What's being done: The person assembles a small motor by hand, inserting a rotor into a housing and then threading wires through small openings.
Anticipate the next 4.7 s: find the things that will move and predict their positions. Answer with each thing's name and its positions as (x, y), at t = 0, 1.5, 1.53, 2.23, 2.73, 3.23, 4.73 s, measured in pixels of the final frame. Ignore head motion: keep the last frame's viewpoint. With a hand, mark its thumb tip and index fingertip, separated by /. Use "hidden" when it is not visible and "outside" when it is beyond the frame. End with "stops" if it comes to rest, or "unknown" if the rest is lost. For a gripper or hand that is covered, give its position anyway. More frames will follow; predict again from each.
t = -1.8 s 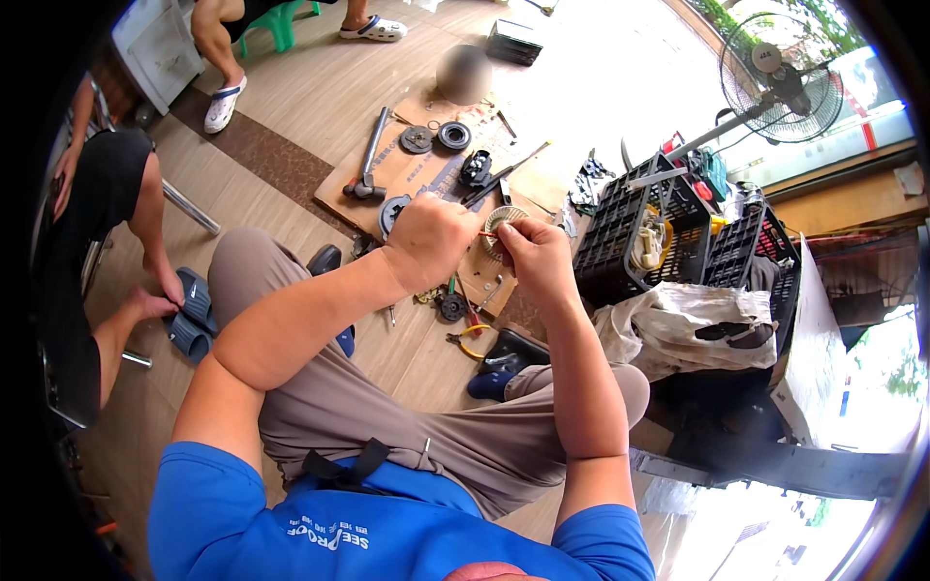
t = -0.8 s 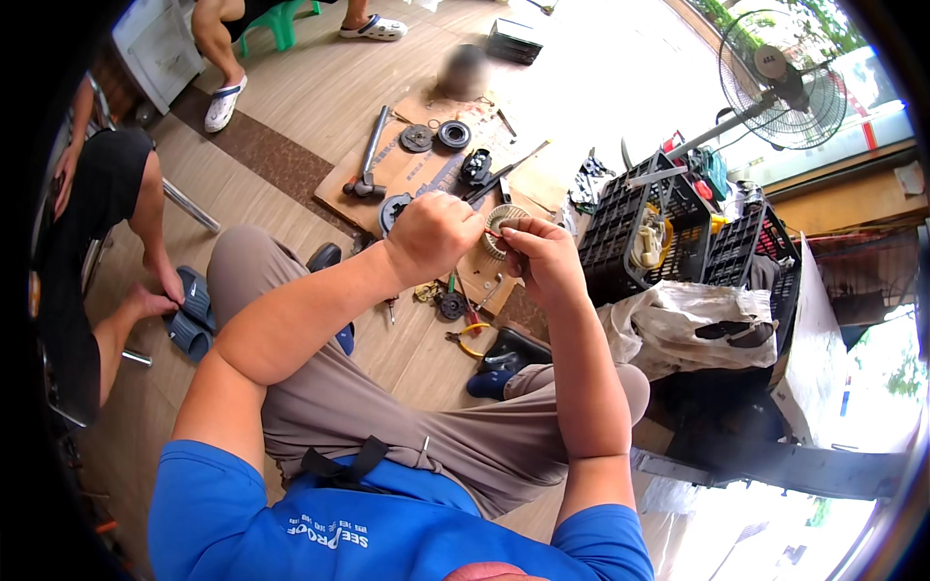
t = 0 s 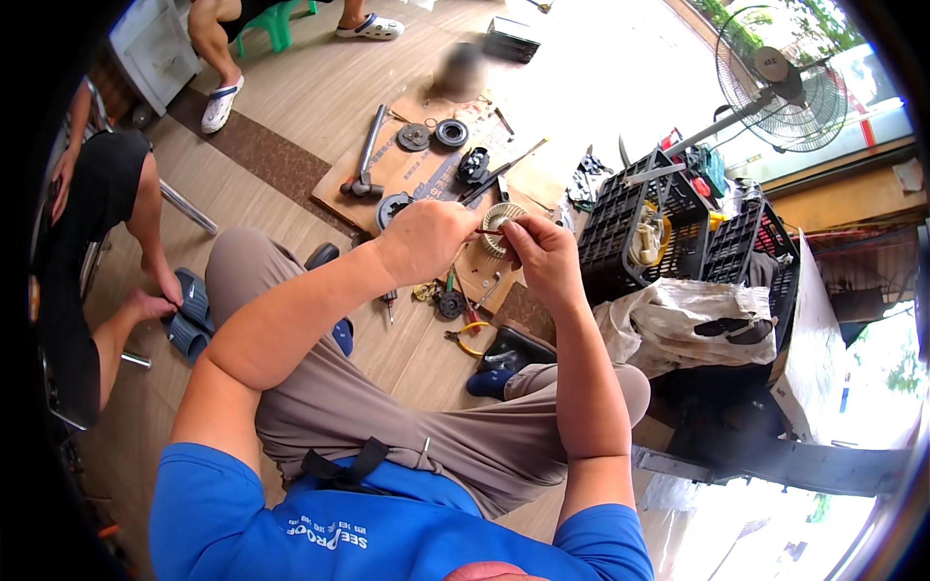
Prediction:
thin red wire: (490, 232) (491, 229) (491, 228) (491, 233) (497, 220) (484, 222) (465, 189)
left hand: (465, 234)/(464, 232) (467, 225)/(478, 215) (468, 224)/(478, 214) (465, 231)/(468, 224) (459, 217)/(467, 210) (449, 217)/(459, 214) (433, 181)/(440, 175)
right hand: (506, 225)/(500, 231) (502, 226)/(499, 251) (502, 225)/(498, 249) (510, 233)/(502, 251) (530, 223)/(513, 231) (504, 224)/(495, 235) (497, 194)/(491, 193)

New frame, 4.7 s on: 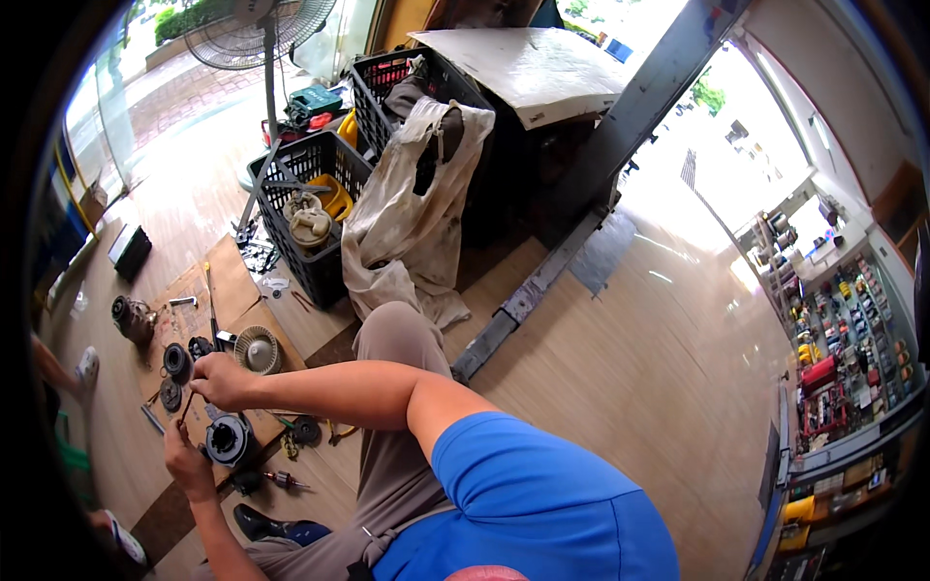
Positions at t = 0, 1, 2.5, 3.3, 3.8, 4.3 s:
thin red wire: (187, 405) (195, 401) (172, 433) (221, 390) (216, 415) (268, 360)
left hand: (179, 427)/(177, 418) (187, 430)/(185, 423) (205, 425)/(204, 422) (98, 460)/(89, 452) (117, 455)/(107, 450) (137, 472)/(125, 463)
right hand: (192, 385)/(193, 387) (196, 377)/(201, 381) (212, 390)/(221, 396) (274, 325)/(279, 338) (282, 353)/(289, 361) (336, 334)/(336, 341)

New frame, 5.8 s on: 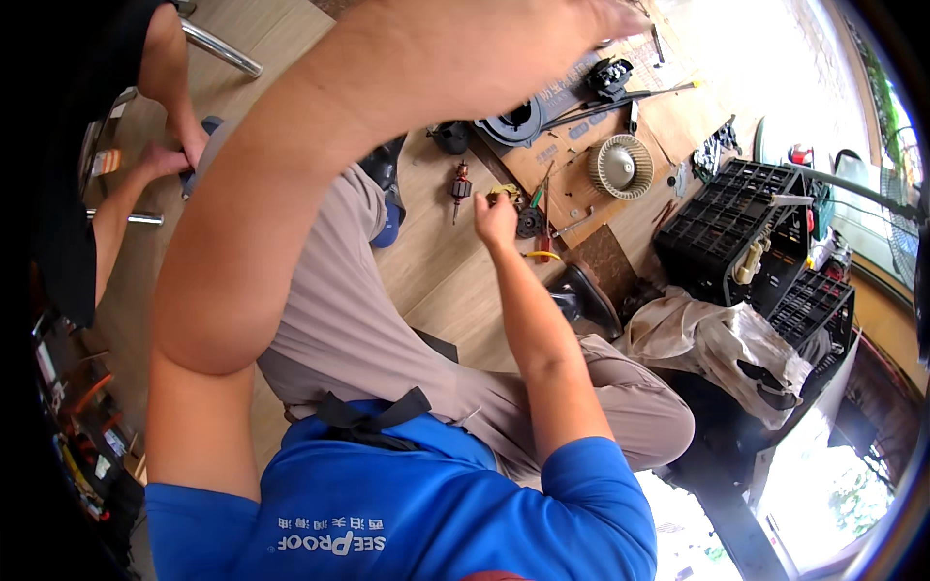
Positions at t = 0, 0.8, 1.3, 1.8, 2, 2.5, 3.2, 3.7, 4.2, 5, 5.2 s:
copper-wound motor rotor: (461, 187) (469, 185) (617, 207) (674, 267) (665, 273) (633, 260) (620, 258) (605, 252) (624, 245) (647, 254) (646, 256)
left hand: (661, 24)/outside (606, 14)/outside (633, 135)/(630, 99) (604, 201)/(630, 188) (601, 198)/(623, 192) (600, 200)/(595, 200) (609, 193)/(590, 205) (610, 191)/(588, 201) (604, 186)/(595, 185) (598, 233)/(624, 191) (594, 240)/(626, 187)
right hand: (479, 195)/(496, 200) (455, 187)/(475, 188) (579, 196)/(580, 179) (616, 242)/(638, 203) (616, 250)/(627, 203) (642, 221)/(592, 227) (625, 218)/(575, 228) (613, 225)/(569, 218) (618, 226)/(588, 209) (604, 244)/(620, 198) (606, 250)/(626, 194)

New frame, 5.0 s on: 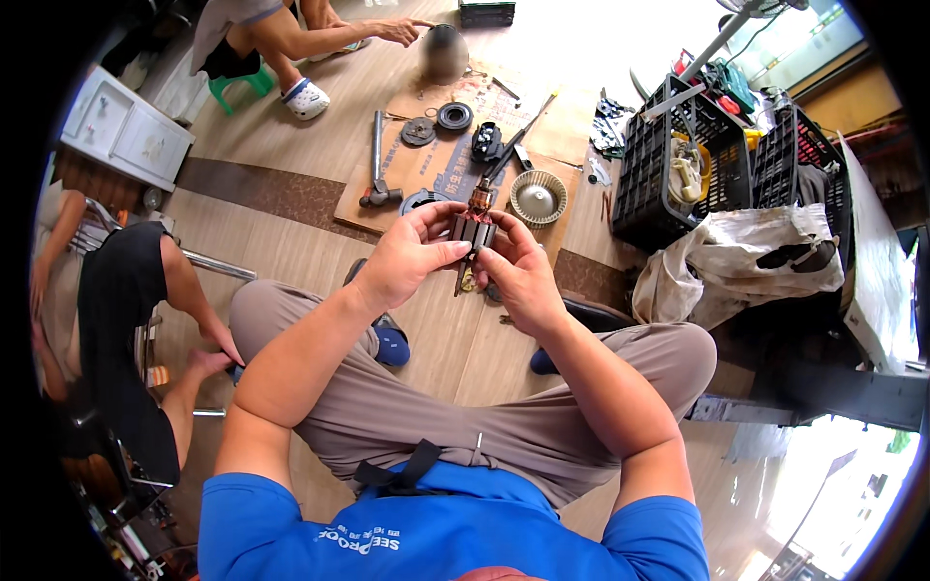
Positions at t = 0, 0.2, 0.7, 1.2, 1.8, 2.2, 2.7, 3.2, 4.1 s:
copper-wound motor rotor: (474, 229) (471, 230) (468, 230) (465, 235) (467, 241) (471, 241) (465, 247) (466, 246) (439, 216)
left hand: (462, 245)/(471, 209) (464, 251)/(468, 206) (467, 249)/(455, 198) (470, 257)/(456, 200) (466, 266)/(463, 205) (468, 267)/(468, 205) (473, 270)/(469, 225) (470, 264)/(468, 228) (447, 225)/(437, 202)
right hand: (480, 250)/(479, 216) (480, 252)/(479, 211) (483, 250)/(476, 214) (485, 246)/(471, 220) (483, 251)/(472, 219) (484, 253)/(477, 215) (482, 248)/(467, 235) (495, 243)/(478, 233) (540, 297)/(547, 296)

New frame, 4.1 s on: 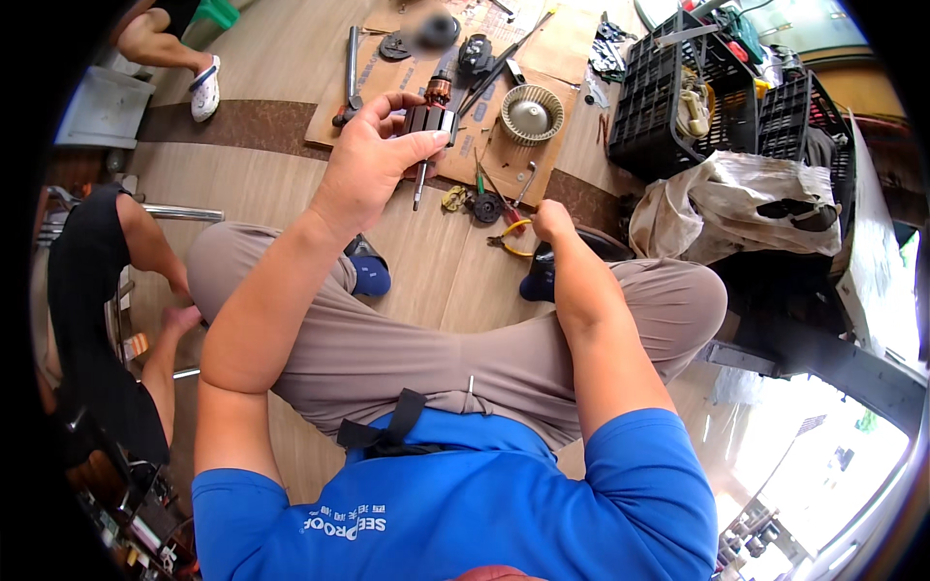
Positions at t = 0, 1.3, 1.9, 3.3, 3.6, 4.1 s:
copper-wound motor rotor: (429, 125) (437, 125) (420, 125) (424, 141) (423, 144) (432, 160)
yellow-handled cutting pliers: (510, 238) (466, 136) (500, 122) (482, 128) (483, 132) (560, 116)
left hand: (439, 134)/(426, 109) (455, 134)/(432, 111) (437, 135)/(420, 108) (439, 155)/(426, 123) (438, 157)/(428, 130) (446, 175)/(440, 147)
right hand: (530, 218)/(536, 218) (467, 146)/(473, 122) (482, 156)/(483, 118) (499, 153)/(487, 118) (498, 159)/(487, 124) (531, 138)/(537, 111)

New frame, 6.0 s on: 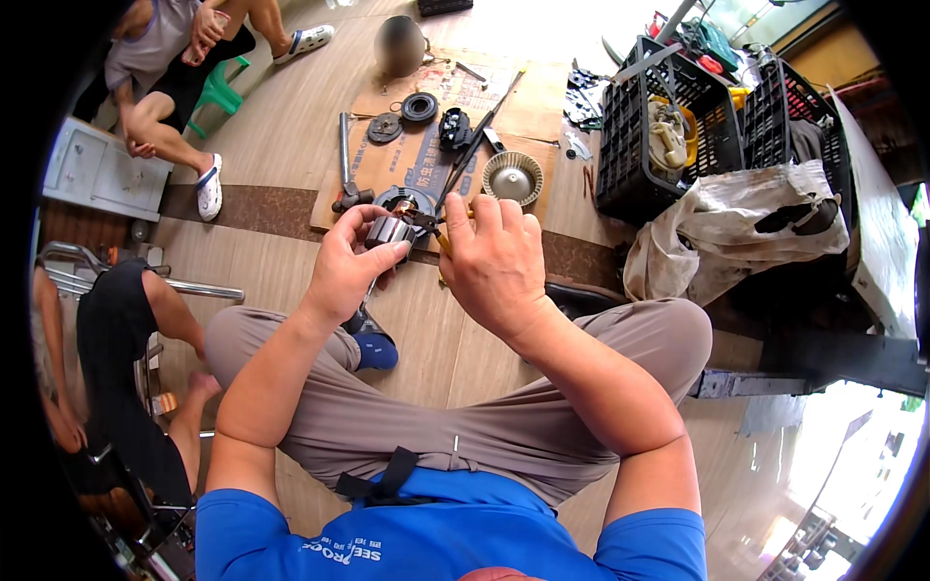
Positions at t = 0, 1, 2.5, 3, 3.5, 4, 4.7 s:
copper-wound motor rotor: (392, 232) (390, 238) (378, 272) (381, 268) (384, 271) (374, 220) (362, 209)
yellow-handled cutting pliers: (434, 224) (434, 227) (431, 271) (429, 261) (433, 265) (529, 247) (511, 267)
left hand: (401, 245)/(392, 219) (402, 251)/(395, 223) (382, 293)/(391, 264) (388, 282)/(392, 260) (385, 293)/(396, 265) (380, 240)/(378, 204) (370, 222)/(370, 180)
right hand: (459, 239)/(459, 200) (465, 239)/(460, 203) (458, 280)/(459, 264) (458, 259)/(462, 256) (458, 267)/(463, 261) (527, 259)/(540, 251) (500, 279)/(526, 263)

